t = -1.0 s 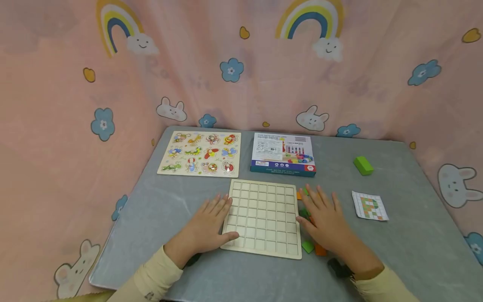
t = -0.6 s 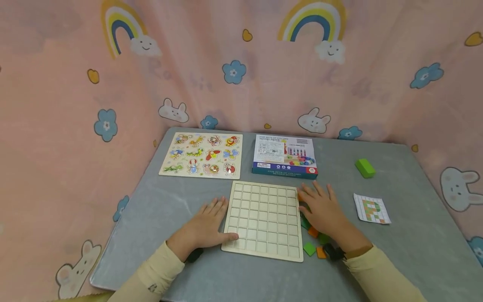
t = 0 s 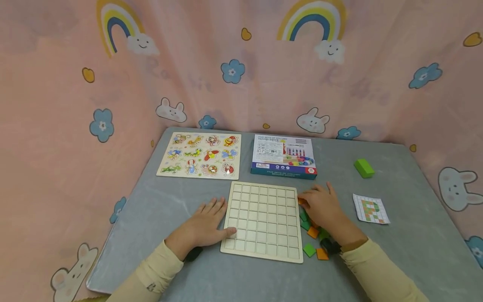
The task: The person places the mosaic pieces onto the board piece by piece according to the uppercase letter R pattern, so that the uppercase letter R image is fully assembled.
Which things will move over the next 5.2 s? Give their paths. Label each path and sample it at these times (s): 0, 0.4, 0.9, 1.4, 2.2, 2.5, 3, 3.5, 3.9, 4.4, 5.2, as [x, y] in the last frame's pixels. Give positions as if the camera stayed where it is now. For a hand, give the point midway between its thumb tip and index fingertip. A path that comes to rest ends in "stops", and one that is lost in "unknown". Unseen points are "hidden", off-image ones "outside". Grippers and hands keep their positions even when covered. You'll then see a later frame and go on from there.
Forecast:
orange square tile: [301, 201] [289, 201] [261, 198] [254, 198] stops
light green square tile: hidden hidden [308, 194] [308, 194] [309, 193] [310, 193] [304, 194] [271, 199] [262, 198] stops
right hand: [306, 201] [293, 201] [267, 199] [260, 200] [300, 189] [313, 196] [310, 196] [278, 200] [270, 201] [275, 199] [331, 206]

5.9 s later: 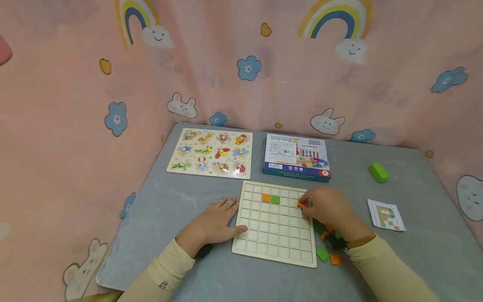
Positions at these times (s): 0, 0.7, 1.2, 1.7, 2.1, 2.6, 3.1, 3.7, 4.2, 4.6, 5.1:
orange square tile: [301, 204] [284, 200] stops
dark green quarter-circle tile: [317, 220] [317, 220] [317, 220] [317, 220] [317, 220] [317, 219] [318, 218] [298, 204] [293, 202] stops
right hand: [306, 206] [290, 205] [313, 204] [352, 219] [351, 222] [322, 220] [323, 220] [303, 205] [298, 206] [311, 198] [337, 219]

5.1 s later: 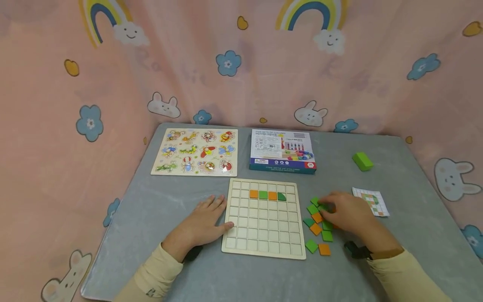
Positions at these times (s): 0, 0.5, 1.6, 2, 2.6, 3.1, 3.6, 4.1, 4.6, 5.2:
light green square tile: [322, 208] [318, 209] [256, 202] stops
orange square tile: [334, 211] [334, 211] [334, 211] [334, 211] [334, 211] [335, 212] [335, 212] [335, 212] [304, 213] [262, 212]
right hand: [324, 209] [322, 210] [264, 207] [260, 206] [281, 202] [319, 210] [342, 218] [340, 216] [310, 216] [269, 217]

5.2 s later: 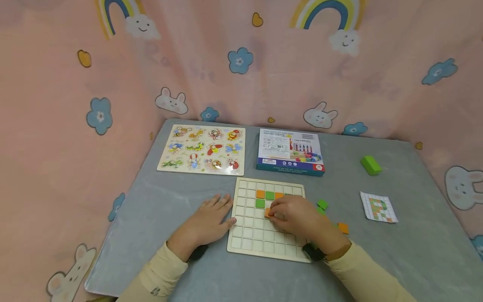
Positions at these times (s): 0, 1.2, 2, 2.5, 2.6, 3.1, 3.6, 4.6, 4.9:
light green square tile: [322, 205] hidden [323, 209] [293, 216] [288, 215] [271, 214] stops
right hand: [276, 218] [304, 198] [328, 211] [301, 219] [296, 220] [279, 219] [282, 212] [348, 231] [345, 232]

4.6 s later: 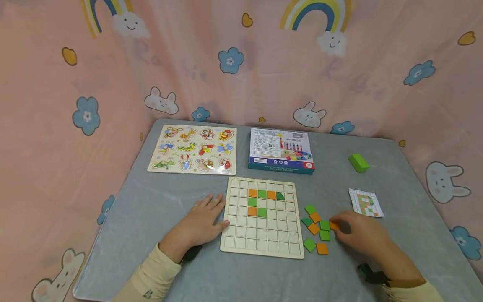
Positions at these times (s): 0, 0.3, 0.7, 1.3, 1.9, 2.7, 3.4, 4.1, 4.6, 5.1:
orange square tile: [334, 226] [331, 225] [301, 221] [273, 214] stops
dark green quarter-circle tile: [306, 221] [306, 221] hidden hidden hidden [306, 222] [288, 217] [282, 215] stops
right hand: [338, 227] [335, 228] [307, 223] [280, 220] [296, 206] [308, 223] [289, 217] [282, 217] [287, 219] [285, 215]

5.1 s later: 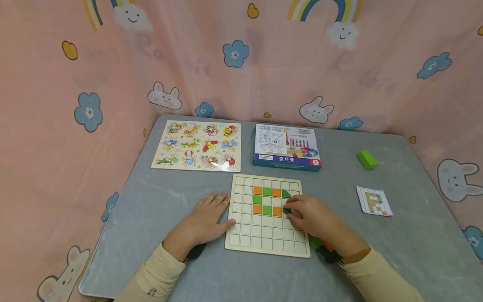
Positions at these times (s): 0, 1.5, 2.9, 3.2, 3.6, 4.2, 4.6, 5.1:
light green square tile: hidden hidden [299, 204] [288, 203] stops
right hand: [291, 213] [296, 206] [305, 204] [296, 206] [294, 207] [303, 211] [322, 214] [338, 224]

